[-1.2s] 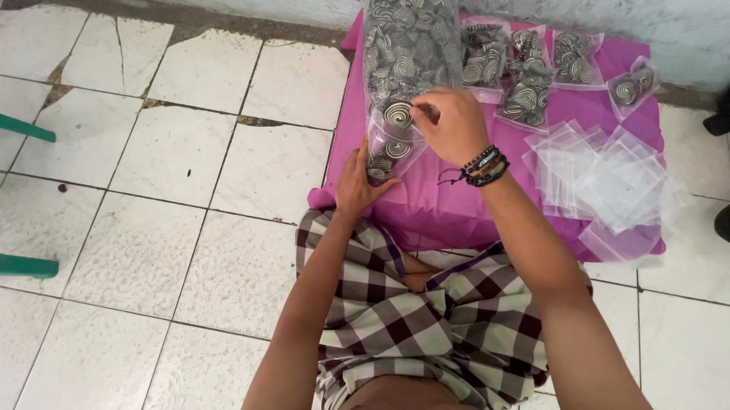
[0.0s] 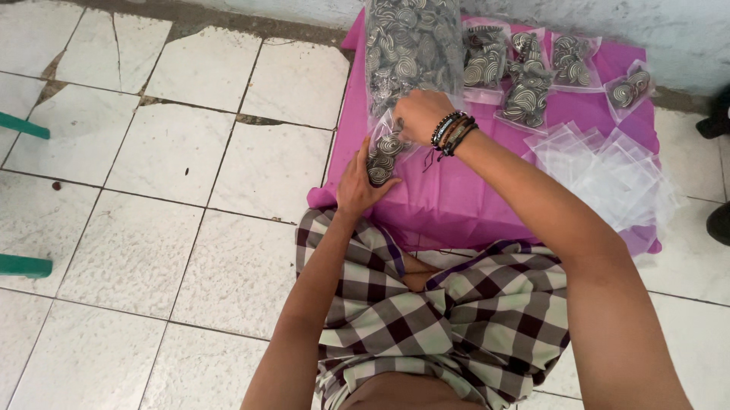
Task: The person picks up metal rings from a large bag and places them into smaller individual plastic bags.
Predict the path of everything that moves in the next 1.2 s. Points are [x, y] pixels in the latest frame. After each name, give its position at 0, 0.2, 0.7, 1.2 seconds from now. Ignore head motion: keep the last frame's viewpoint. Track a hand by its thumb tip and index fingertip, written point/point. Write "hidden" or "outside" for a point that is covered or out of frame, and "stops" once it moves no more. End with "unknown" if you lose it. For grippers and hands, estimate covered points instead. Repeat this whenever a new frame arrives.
small clear plastic bag of spiral pieces: [384, 154] [384, 154] [392, 157] [399, 171]
left hand: [401, 180]/[367, 137] [401, 181]/[369, 140] [399, 183]/[372, 142] [407, 189]/[381, 149]
right hand: [398, 137]/[407, 136] [400, 145]/[408, 141] [410, 147]/[418, 151] [425, 173]/[414, 184]

